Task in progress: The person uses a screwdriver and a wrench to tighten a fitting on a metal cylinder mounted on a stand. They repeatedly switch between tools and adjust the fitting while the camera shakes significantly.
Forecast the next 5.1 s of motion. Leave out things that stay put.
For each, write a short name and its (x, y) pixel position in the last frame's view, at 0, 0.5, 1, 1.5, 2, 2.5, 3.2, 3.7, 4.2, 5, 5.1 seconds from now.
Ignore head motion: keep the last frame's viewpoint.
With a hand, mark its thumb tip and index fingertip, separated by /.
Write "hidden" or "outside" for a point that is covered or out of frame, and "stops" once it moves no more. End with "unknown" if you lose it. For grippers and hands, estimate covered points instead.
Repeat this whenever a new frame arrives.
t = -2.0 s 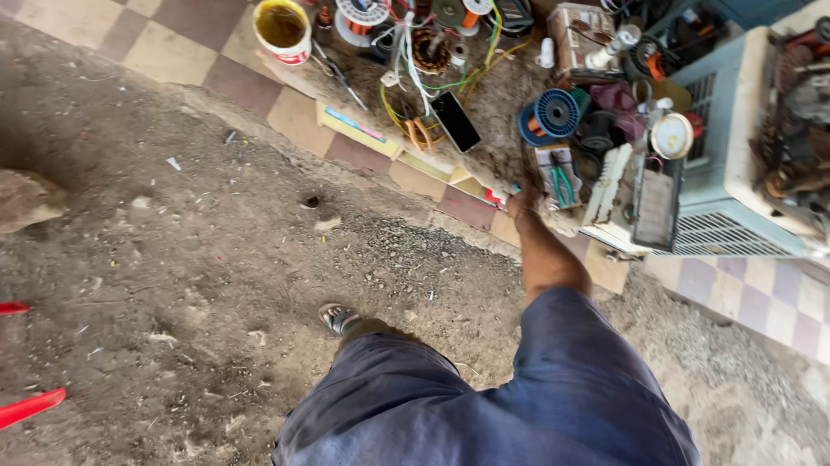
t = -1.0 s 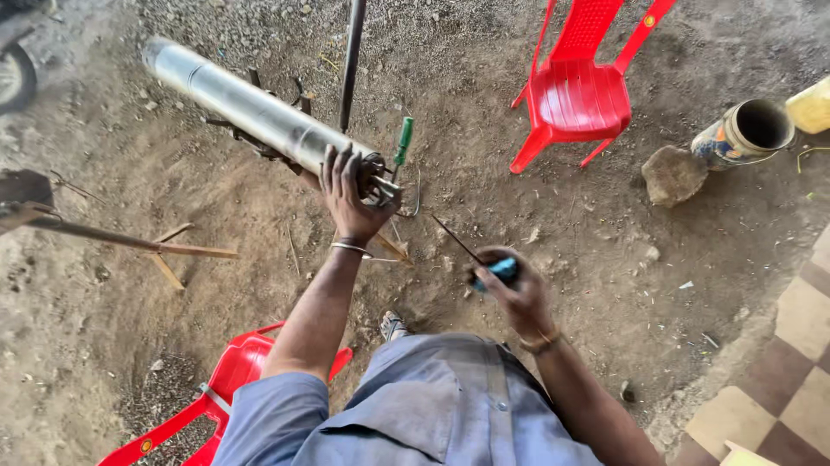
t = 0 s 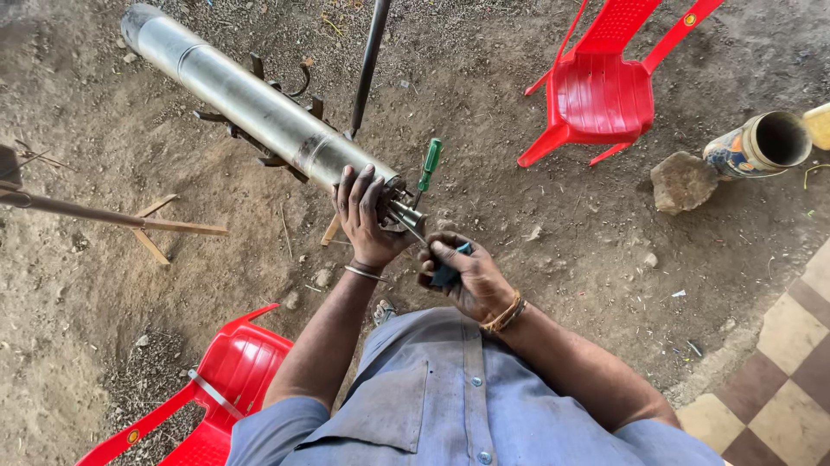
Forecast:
blue T-handle wrench: (438, 259) (451, 250) (471, 241) (455, 231) (455, 232) (451, 223) (452, 225) (425, 205) (461, 233) (452, 225) (466, 228)
long steel cylinder: (257, 106) (252, 107) (266, 109) (277, 114) (276, 113) (274, 114) (273, 114) (279, 118) (267, 115) (260, 113) (260, 112)
left hand: (425, 221)/(379, 180) (425, 222)/(378, 179) (425, 222)/(379, 182) (423, 219)/(379, 183) (421, 218)/(378, 182) (423, 220)/(379, 182) (429, 222)/(401, 180) stops
right hand: (437, 245)/(431, 239) (429, 252)/(420, 242) (463, 244)/(461, 226) (442, 233)/(437, 223) (445, 227)/(438, 216) (436, 231)/(427, 210) (444, 228)/(434, 210) (446, 226)/(437, 204) (437, 258)/(463, 195) (454, 247)/(453, 246) (460, 242)/(465, 245)

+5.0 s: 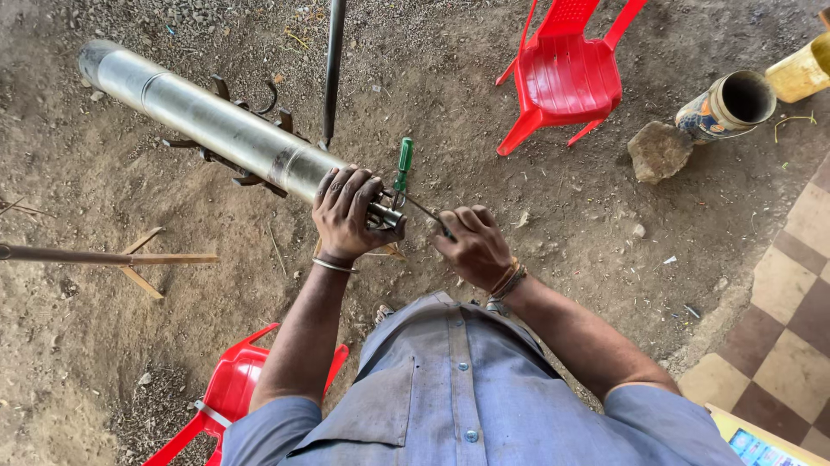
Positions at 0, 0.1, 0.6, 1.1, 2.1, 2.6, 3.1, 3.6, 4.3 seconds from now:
blue T-handle wrench: (433, 217) (447, 218) (434, 141) (415, 242) (416, 231) (413, 230) (420, 218) (420, 163) (420, 162)
green screwdriver: (403, 166) (403, 166) (412, 169) (405, 238) (409, 224) (400, 222) (405, 207) (408, 189) (408, 187)
left hand: (405, 215)/(377, 181) (404, 213)/(377, 180) (406, 212)/(378, 179) (404, 209)/(382, 178) (413, 219)/(363, 168) (359, 209)/(371, 161) (362, 211)/(360, 173) (360, 197)/(356, 182) (360, 198)/(361, 177)
right hand: (438, 238)/(437, 238) (443, 233)/(448, 235) (434, 153)/(411, 135) (396, 245)/(392, 225) (399, 230)/(395, 220) (394, 229)/(394, 213) (409, 206)/(399, 191) (415, 186)/(409, 170) (413, 185)/(409, 169)

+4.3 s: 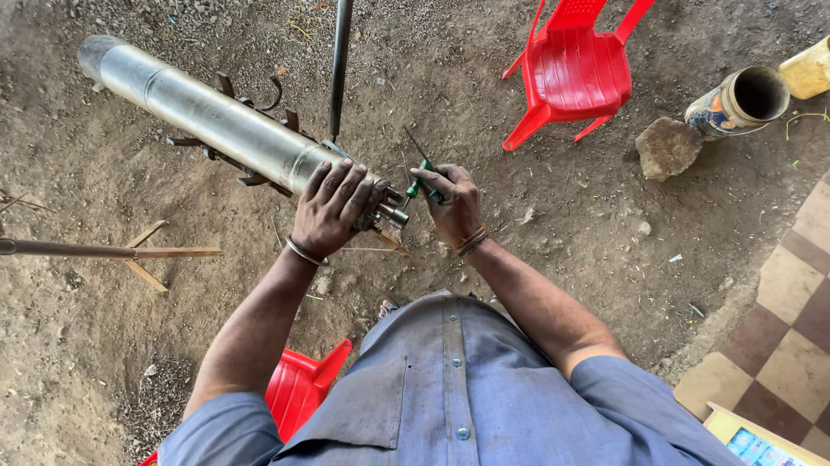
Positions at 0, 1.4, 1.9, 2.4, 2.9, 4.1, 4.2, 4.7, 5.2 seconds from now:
blue T-handle wrench: (427, 163) (422, 166) (435, 170) (448, 208) (437, 222) (502, 299) (509, 308) outside outside
green screwdriver: (414, 188) (409, 181) (408, 171) (402, 167) (402, 167) (402, 167) (402, 167) hidden hidden
long steel cylinder: (233, 129) (231, 126) (229, 120) (228, 120) (233, 120) (251, 120) (251, 120) hidden hidden
left hand: (365, 199)/(366, 178) (402, 220)/(349, 177) (401, 217)/(347, 173) (399, 211)/(341, 170) (405, 208)/(338, 168) (420, 288)/(416, 279) (425, 291)/(421, 283) (470, 357)/(466, 344) (536, 410)/(525, 395)
right hand: (419, 186)/(415, 170) (411, 181)/(405, 163) (421, 173)/(418, 154) (432, 202)/(430, 191) (423, 215)/(419, 207) (484, 291)/(488, 294) (489, 297)/(493, 301) outside outside

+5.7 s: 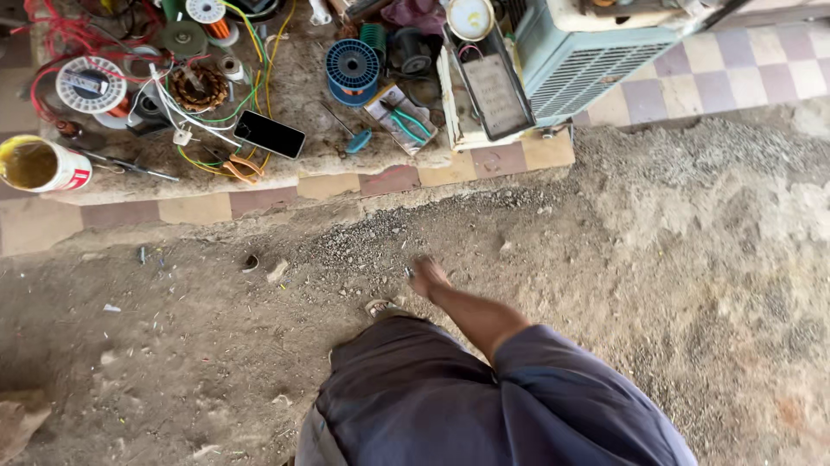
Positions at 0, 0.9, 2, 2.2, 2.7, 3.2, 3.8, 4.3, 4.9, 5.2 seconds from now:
left hand: (304, 416)/(304, 425) (354, 296)/(352, 308) (471, 189)/(467, 200) (471, 191)/(475, 200) (549, 128)/(541, 132) (627, 27)/(614, 25) (611, 48)/(602, 46) outside outside outside
right hand: (408, 276)/(407, 258) (497, 307)/(501, 314) (620, 147)/(618, 145) (618, 33)/(613, 21) (602, 28)/(608, 11) (606, 32)/outside outside outside outside outside

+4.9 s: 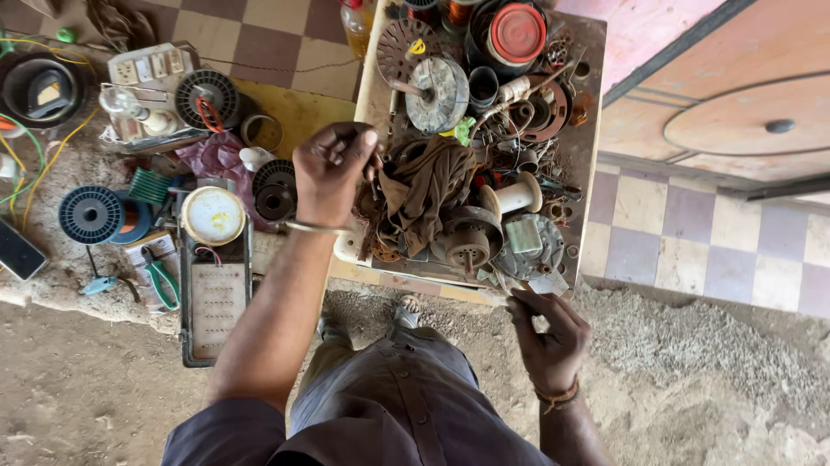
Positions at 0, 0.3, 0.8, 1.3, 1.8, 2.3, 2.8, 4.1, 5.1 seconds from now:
brown rag: (425, 188) (425, 188) (425, 188) (425, 188) (438, 172) (430, 180) (432, 180) (424, 185) (422, 186)
empty cream spool: (511, 197) (511, 197) (511, 197) (511, 197) (511, 197) (511, 197) (511, 197) (520, 146) (521, 131)
thin blue-green tool: hidden hidden hidden (546, 194) (546, 194) (546, 194) (546, 194) (546, 194) (530, 186)
left hand: (372, 135)/(373, 136) (358, 173)/(350, 169) (444, 218)/(441, 209) (475, 256)/(469, 230) (469, 209)/(466, 164) (457, 199)/(446, 178) stops
right hand: (512, 297)/(517, 288) (443, 316)/(447, 308) (479, 316)/(483, 298) (512, 248)/(515, 244) (524, 205)/(530, 192) (510, 182)/(507, 182) (536, 181)/(534, 179) (534, 169)/(556, 138) (527, 173)/(521, 162)

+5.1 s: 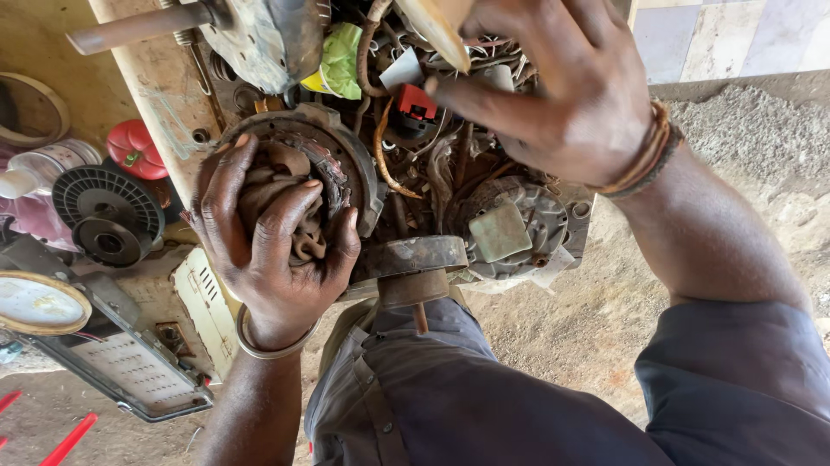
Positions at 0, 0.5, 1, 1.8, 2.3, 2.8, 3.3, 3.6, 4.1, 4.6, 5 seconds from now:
short metal sleeve: (494, 80) (494, 80) (494, 80) (494, 80) (467, 148) (470, 134) stops
thin blue-green tool: (482, 113) (464, 115) (514, 117) (470, 180) stops
small red plastic part: (415, 102) (415, 102) (415, 102) (415, 102) (433, 119) stops
right hand: (473, 101)/(454, 91) (501, 158)/(496, 155) (548, 121)/(569, 85) (518, 112)/(529, 85) (490, 151)/(494, 119) (518, 101)/(538, 85) (506, 102)/(474, 89) (478, 66)/(452, 67) (494, 81)/(492, 78) (494, 71)/(481, 51) (475, 56)/(465, 60)

